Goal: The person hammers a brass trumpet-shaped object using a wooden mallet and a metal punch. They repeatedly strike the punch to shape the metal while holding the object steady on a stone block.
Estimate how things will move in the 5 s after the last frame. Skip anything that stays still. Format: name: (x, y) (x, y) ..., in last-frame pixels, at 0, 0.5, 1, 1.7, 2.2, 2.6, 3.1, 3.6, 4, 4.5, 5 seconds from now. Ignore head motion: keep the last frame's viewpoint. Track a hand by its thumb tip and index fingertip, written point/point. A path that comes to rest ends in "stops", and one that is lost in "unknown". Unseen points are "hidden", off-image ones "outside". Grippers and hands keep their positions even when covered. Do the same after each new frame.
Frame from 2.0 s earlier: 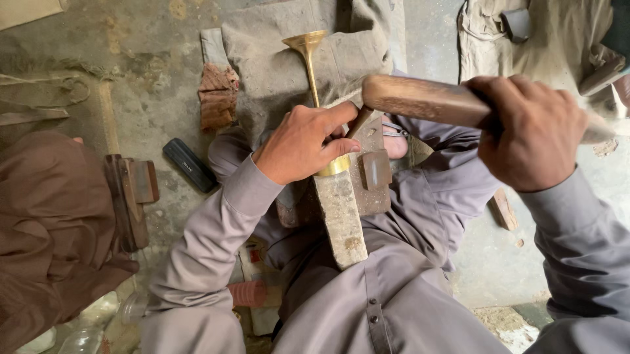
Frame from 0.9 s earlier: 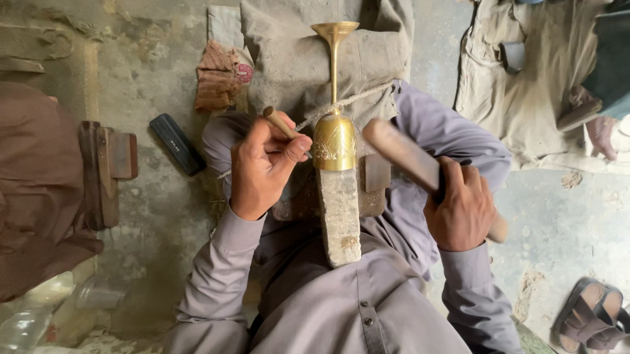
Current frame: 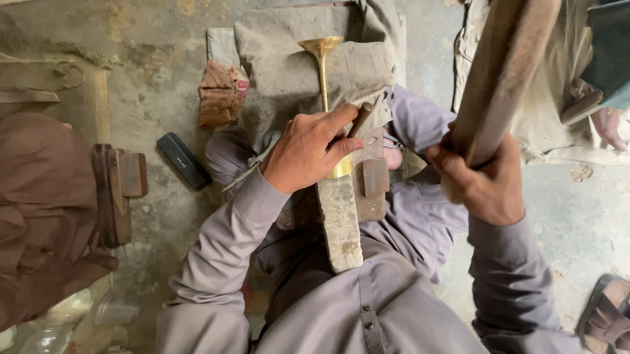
wooden mallet stick: (487, 103) (421, 111) (420, 107) (413, 93) (459, 54) (408, 98) (423, 93) (414, 74) (414, 93) (446, 54) (411, 83)
left hand: (363, 143)/(354, 114) (363, 147)/(351, 124) (365, 146)/(352, 124) (362, 145)/(349, 119) (363, 142)/(350, 112) (360, 144)/(355, 112) (360, 144)/(342, 122) (359, 142)/(340, 121) (361, 144)/(350, 117) (361, 139)/(344, 120) (359, 140)/(340, 125)
right hand: (437, 155)/(445, 144) (425, 137)/(437, 106) (425, 125)/(437, 98) (422, 111)/(430, 82) (413, 100)/(435, 74) (429, 103)/(429, 89) (439, 97)/(446, 83) (413, 98)/(425, 62) (436, 97)/(428, 79) (410, 99)/(423, 66) (420, 84)/(421, 71)

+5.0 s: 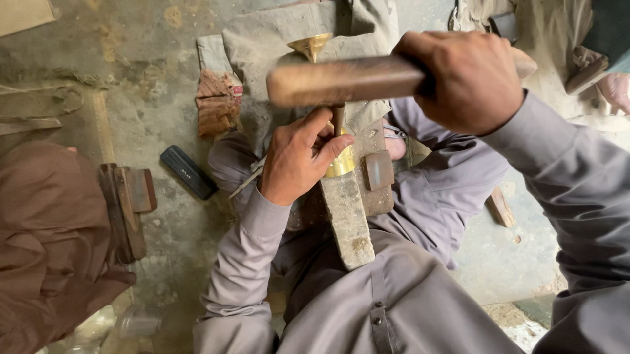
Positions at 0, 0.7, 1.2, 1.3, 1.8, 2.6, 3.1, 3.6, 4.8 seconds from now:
wooden mallet stick: (402, 77) (399, 87) (398, 66) (409, 54) (423, 46) (492, 125) (485, 180) (496, 191) (363, 63)
small metal punch: (339, 124) (337, 128) (335, 125) (334, 122) (337, 132) (266, 176) (268, 204) (281, 184) (312, 143)
left hand: (353, 139)/(334, 124) (351, 144)/(336, 118) (350, 140)/(331, 124) (350, 139)/(331, 123) (351, 143)/(336, 125) (280, 177)/(268, 169) (283, 206)/(271, 201) (299, 188)/(283, 175) (331, 150)/(318, 144)
right hand: (410, 77)/(410, 64) (413, 87)/(412, 70) (417, 75)/(412, 48) (397, 88)/(405, 46) (394, 83)/(413, 45) (465, 146)/(484, 130) (460, 185)/(462, 182) (470, 193)/(472, 188) (412, 81)/(388, 28)

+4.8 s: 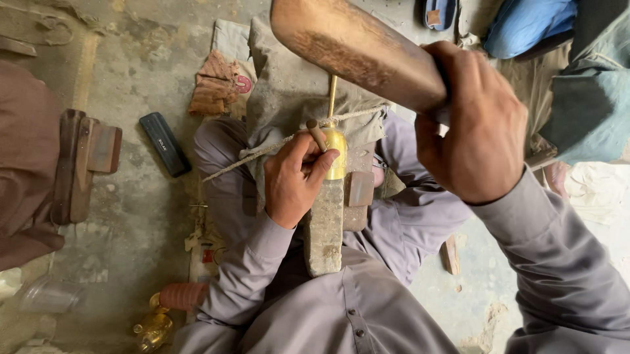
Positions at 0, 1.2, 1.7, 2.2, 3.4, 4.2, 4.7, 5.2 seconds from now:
wooden mallet stick: (404, 74) (422, 82) (440, 94) (443, 96) (402, 74) (422, 76) (432, 72) (421, 91)
left hand: (337, 151)/(324, 142) (338, 151)/(320, 150) (340, 153)/(320, 149) (342, 158)/(322, 152) (342, 156)/(325, 151) (343, 160)/(324, 159) (340, 156)/(325, 150) (340, 158)/(325, 156)
right hand: (438, 101)/(437, 49) (473, 107)/(451, 60) (448, 91)/(434, 78) (449, 91)/(437, 73) (454, 94)/(428, 75) (455, 93)/(437, 71) (451, 97)/(434, 77) (441, 97)/(434, 86)

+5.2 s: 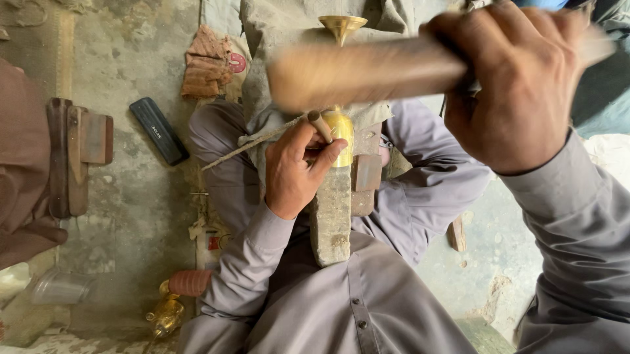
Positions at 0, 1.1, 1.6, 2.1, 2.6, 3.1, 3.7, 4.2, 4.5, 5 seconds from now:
wooden mallet stick: (438, 64) (424, 57) (430, 56) (435, 61) (424, 42) (425, 63) (483, 108) (465, 197) (452, 187) (464, 181)
small metal punch: (324, 131) (324, 129) (323, 134) (323, 134) (321, 136) (319, 137) (302, 140) (269, 167) (285, 158) (358, 96)
left hand: (345, 140)/(328, 138) (343, 141)/(327, 138) (344, 144)/(328, 143) (344, 142)/(328, 143) (344, 145)/(327, 145) (342, 144)/(327, 143) (328, 147)/(313, 138) (294, 171)/(275, 160) (300, 159)/(293, 154) (377, 105)/(362, 82)
right hand: (461, 70)/(454, 57) (464, 66)/(452, 54) (470, 67)/(456, 56) (471, 69)/(457, 58) (475, 65)/(456, 56) (478, 68)/(460, 59) (525, 114)/(509, 94) (444, 197)/(456, 196) (437, 187)/(452, 186) (443, 184)/(456, 178)

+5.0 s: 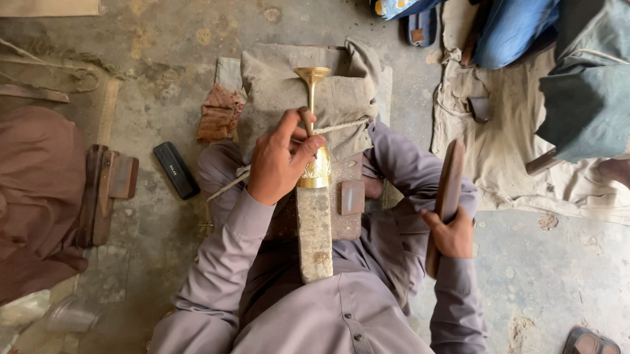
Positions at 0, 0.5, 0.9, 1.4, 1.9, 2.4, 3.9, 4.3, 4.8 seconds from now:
wooden mallet stick: (446, 206) (426, 92) (426, 81) (439, 101) (414, 101) (423, 106) (411, 99) (416, 109) (427, 114)
small metal punch: (309, 128) (322, 126) (319, 125) (320, 130) (315, 132) (320, 135) (319, 139) (316, 141) (323, 143)
left hand: (323, 134)/(314, 117) (332, 138)/(320, 118) (331, 138)/(316, 118) (333, 139)/(316, 128) (329, 141)/(311, 136) (333, 142)/(312, 137) (332, 146)/(315, 145) (331, 147)/(317, 143) (335, 150)/(321, 140)
right hand: (424, 210)/(440, 204) (431, 113)/(441, 80) (427, 102)/(419, 70) (427, 101)/(420, 78) (425, 103)/(426, 87) (430, 96)/(425, 80) (427, 100)/(422, 90) (435, 105)/(419, 87) (440, 114)/(425, 95)

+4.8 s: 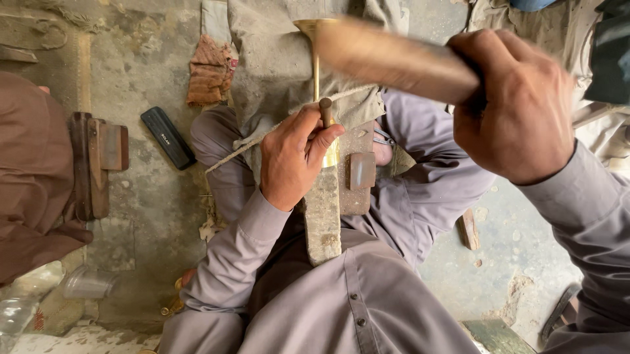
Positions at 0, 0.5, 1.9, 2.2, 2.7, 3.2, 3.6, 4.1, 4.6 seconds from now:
wooden mallet stick: (458, 81) (469, 97) (529, 134) (491, 109) (456, 86) (466, 78) (461, 103) (473, 90) (462, 119)
small metal punch: (328, 118) (324, 131) (288, 99) (337, 91) (355, 94) (359, 96) (362, 96) (364, 101) (368, 107)
left hand: (342, 127)/(326, 114) (343, 133)/(329, 124) (306, 109)/(289, 107) (350, 111)/(337, 80) (365, 112)/(349, 83) (366, 114)/(355, 84) (369, 118)/(364, 82) (371, 121)/(363, 87) (371, 128)/(365, 94)
right hand: (474, 81)/(458, 56) (485, 86)/(470, 69) (493, 143)/(528, 122) (467, 143)/(495, 119) (460, 104)/(467, 76) (458, 117)/(467, 85) (459, 124)/(467, 97) (455, 131)/(470, 106) (458, 136)/(468, 114)

